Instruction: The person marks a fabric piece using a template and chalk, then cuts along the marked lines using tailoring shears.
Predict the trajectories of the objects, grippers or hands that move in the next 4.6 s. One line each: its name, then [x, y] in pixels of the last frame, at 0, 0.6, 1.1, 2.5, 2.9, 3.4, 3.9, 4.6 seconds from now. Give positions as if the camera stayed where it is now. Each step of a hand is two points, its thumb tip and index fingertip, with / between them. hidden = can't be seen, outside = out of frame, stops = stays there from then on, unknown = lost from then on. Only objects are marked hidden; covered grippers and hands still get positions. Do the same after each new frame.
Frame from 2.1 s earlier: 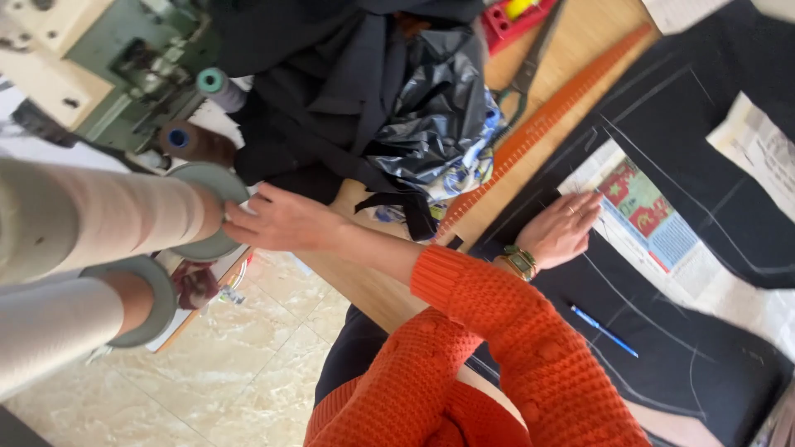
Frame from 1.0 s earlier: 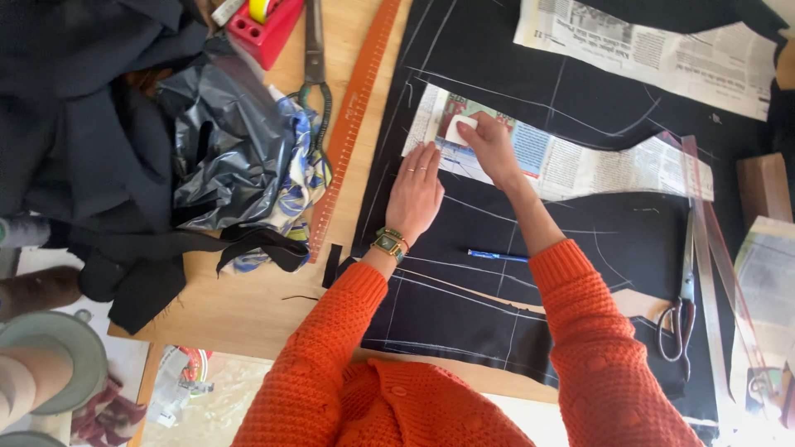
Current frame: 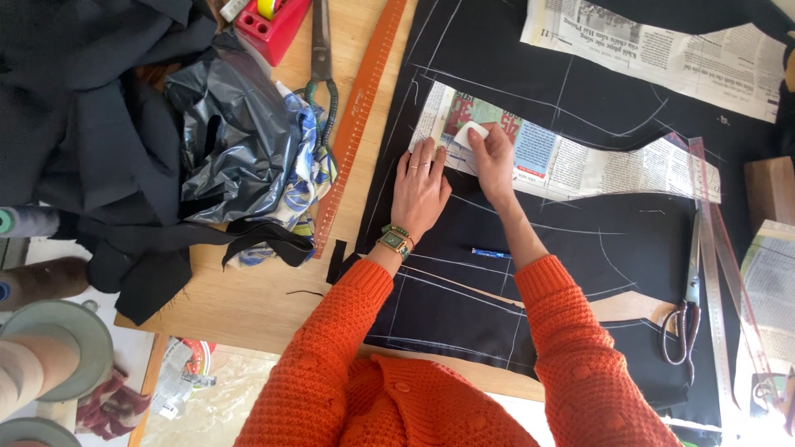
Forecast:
white tailor's chalk: [471, 134] [464, 129] [421, 122] [471, 156] [464, 163] [460, 161] [456, 161] [676, 293]
right hand: [474, 131]/[473, 133] [462, 124]/[464, 127] [419, 126]/[423, 116] [471, 160]/[472, 141] [466, 169]/[462, 153] [468, 167]/[460, 152] [466, 170]/[462, 163] [686, 291]/[686, 303]

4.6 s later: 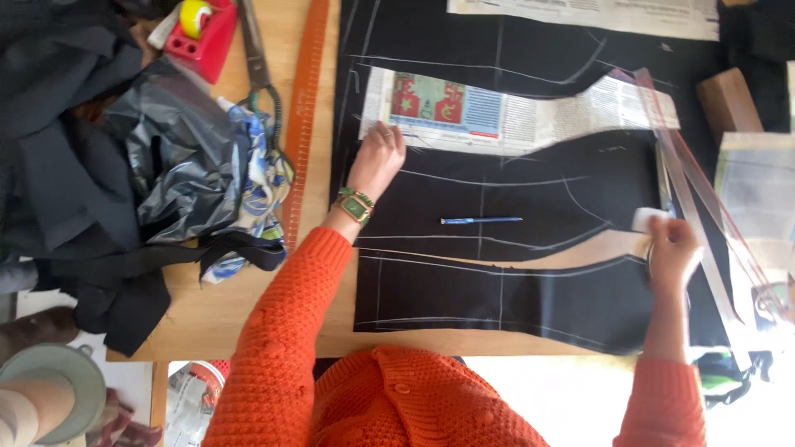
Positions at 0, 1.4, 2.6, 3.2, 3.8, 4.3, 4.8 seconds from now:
white tailor's chalk: [647, 221] [652, 181] [514, 201] [510, 206] [507, 202] [457, 163] [438, 143]
newspaper template with colour picture: [519, 123] [498, 282] [488, 283] stops
long metal ruler: [691, 211] [635, 126] [485, 183] [483, 186] [482, 189] [473, 186] [471, 186]
left hand: [387, 142]/[392, 127] [373, 273]/[377, 257] [391, 165]/[373, 136] [390, 165]/[372, 136] [389, 165]/[373, 137] [391, 165]/[372, 136] [393, 157]/[372, 138]
right hand: [655, 216]/[658, 228] [664, 178]/[669, 195] [515, 193]/[522, 199] [511, 200]/[518, 204] [508, 197]/[516, 202] [455, 160]/[462, 162] [441, 145]/[444, 143]

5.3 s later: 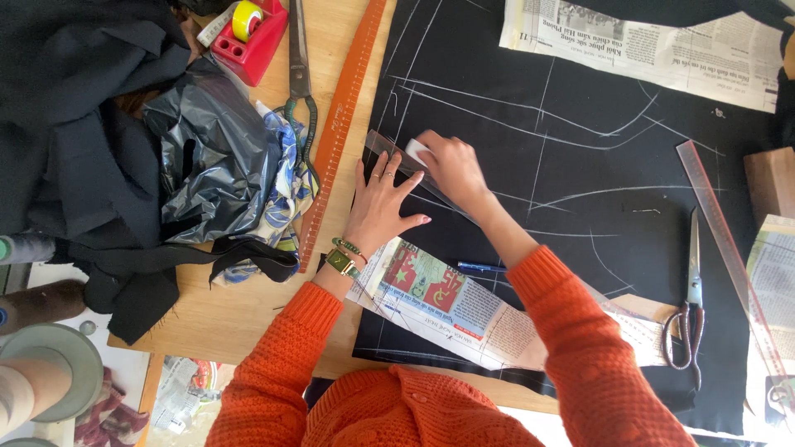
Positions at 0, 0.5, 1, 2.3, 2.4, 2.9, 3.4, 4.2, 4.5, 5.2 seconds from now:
white tailor's chalk: [416, 150] [465, 185] [532, 222] [379, 123] [398, 137] [513, 245] [515, 231] [552, 206] [718, 207] [636, 296]
newspaper template with colour picture: [494, 323] [494, 323] [494, 323] [494, 323] [494, 323] [494, 323] [496, 327] [501, 331] [519, 333] [570, 265]
long metal ruler: [470, 216] [497, 229] [505, 238] [453, 198] [477, 215] [494, 229] [505, 249] [583, 221] [716, 200] [774, 270]
left hand: [429, 217]/[421, 174] [428, 217]/[422, 174] [430, 219]/[424, 174] [428, 214]/[423, 170] [427, 215]/[423, 170] [429, 215]/[424, 178] [447, 313]/[453, 278] [457, 293]/[455, 285] [475, 293]/[472, 288] [520, 220]/[512, 218]
right hand: [420, 153]/[419, 145] [474, 188]/[470, 184] [537, 228]/[539, 227] [384, 128]/[372, 113] [405, 143]/[392, 131] [517, 249]/[521, 242] [518, 232]/[521, 227] [556, 209]/[563, 207] [725, 205]/[731, 218] [636, 300]/[634, 292]

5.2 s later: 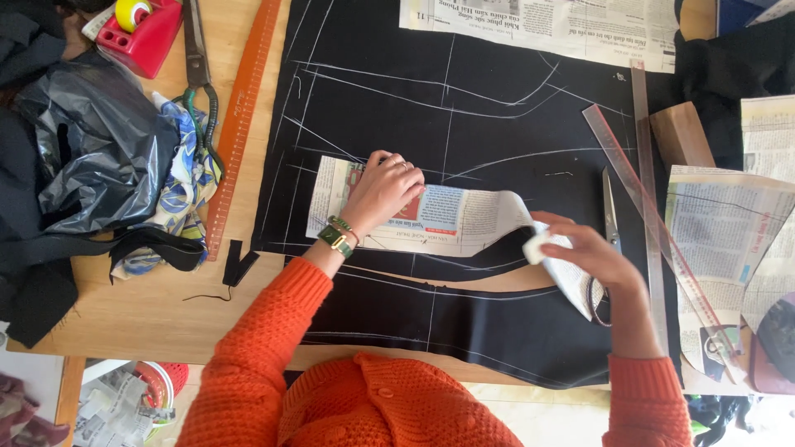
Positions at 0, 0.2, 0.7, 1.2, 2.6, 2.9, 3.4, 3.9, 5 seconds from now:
white tailor's chalk: [537, 247] [503, 234] [523, 122] hidden outside outside stops
newspaper template with colour picture: [466, 221] [459, 220] [461, 154] [608, 25] hidden hidden [639, 143] stops
blue pen: [413, 242] [413, 242] [413, 242] [413, 242] [413, 242] [413, 242] [413, 242] [411, 231] outside
left hand: [423, 186]/[416, 184] [414, 199]/[407, 198] [330, 157]/[324, 131] [262, 262]/[256, 252] outside outside [92, 437]/[104, 422] [262, 365]/[269, 353] outside
right hand: [537, 251]/[537, 245] [506, 240]/[507, 229] [530, 122]/[530, 118] [626, 40]/[638, 45] outside/[16, 402] outside [69, 327]/[80, 333] [435, 259]/[431, 243] outside

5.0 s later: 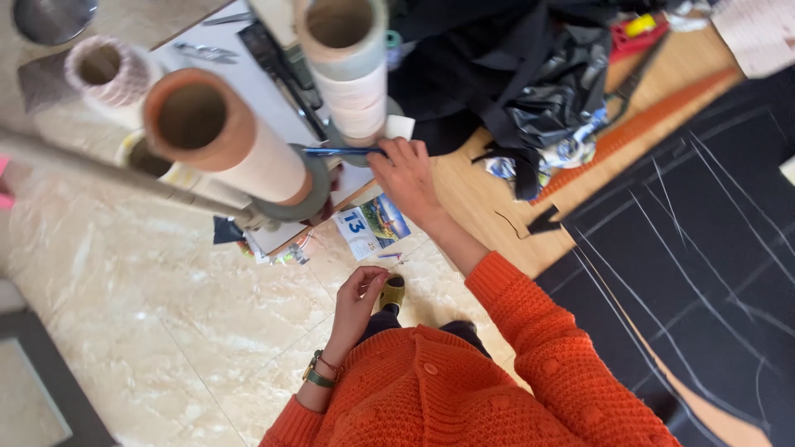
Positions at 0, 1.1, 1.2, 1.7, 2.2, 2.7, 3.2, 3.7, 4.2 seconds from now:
tailoring shears with dark red handles: hidden outside outside outside [621, 446] [590, 376] [612, 374] [603, 375] [614, 380]
left hand: [382, 276]/[387, 271] [673, 412]/[678, 406] [687, 420]/[694, 414] [670, 369]/[683, 374] [689, 373]/[702, 376] [700, 371]/[705, 375] [701, 369]/[706, 374] [700, 369]/[706, 375] [706, 368]/[712, 374]
right hand: [371, 163]/[370, 160] outside outside outside outside/[694, 440] [693, 406]/[659, 378] [716, 384]/[679, 357] [692, 379]/[664, 360] [719, 387]/[679, 364]

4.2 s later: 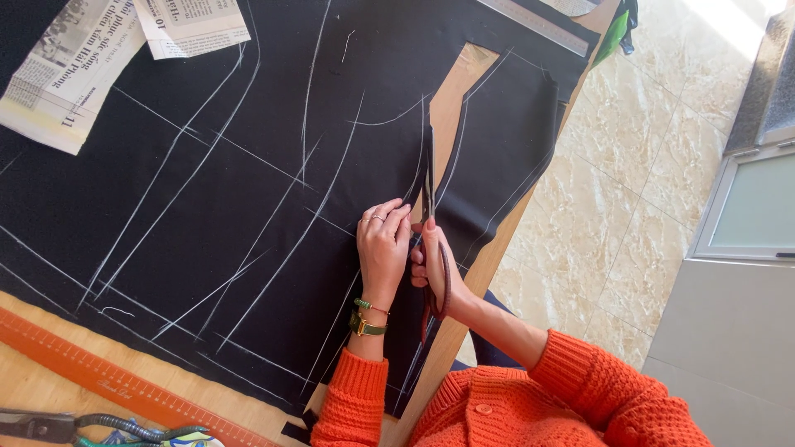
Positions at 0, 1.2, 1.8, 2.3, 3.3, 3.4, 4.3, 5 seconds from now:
tailoring shears with dark red handles: [430, 217] [430, 203] [431, 184] [434, 182] [448, 171] [457, 170] [536, 51] [487, 16]
left hand: [407, 213]/[411, 207] [407, 214]/[411, 208] [407, 214]/[411, 208] [406, 214]/[410, 208] [408, 214]/[411, 208] [408, 213]/[411, 207] [439, 105]/[433, 99] [416, 109]/[416, 111]
right hand: [429, 218]/[409, 227] [428, 205]/[410, 221] [429, 183]/[413, 202] [435, 181]/[417, 204] [451, 165]/[435, 195] [464, 162]/[442, 194] [544, 34]/[562, 81] [497, 9]/[504, 28]

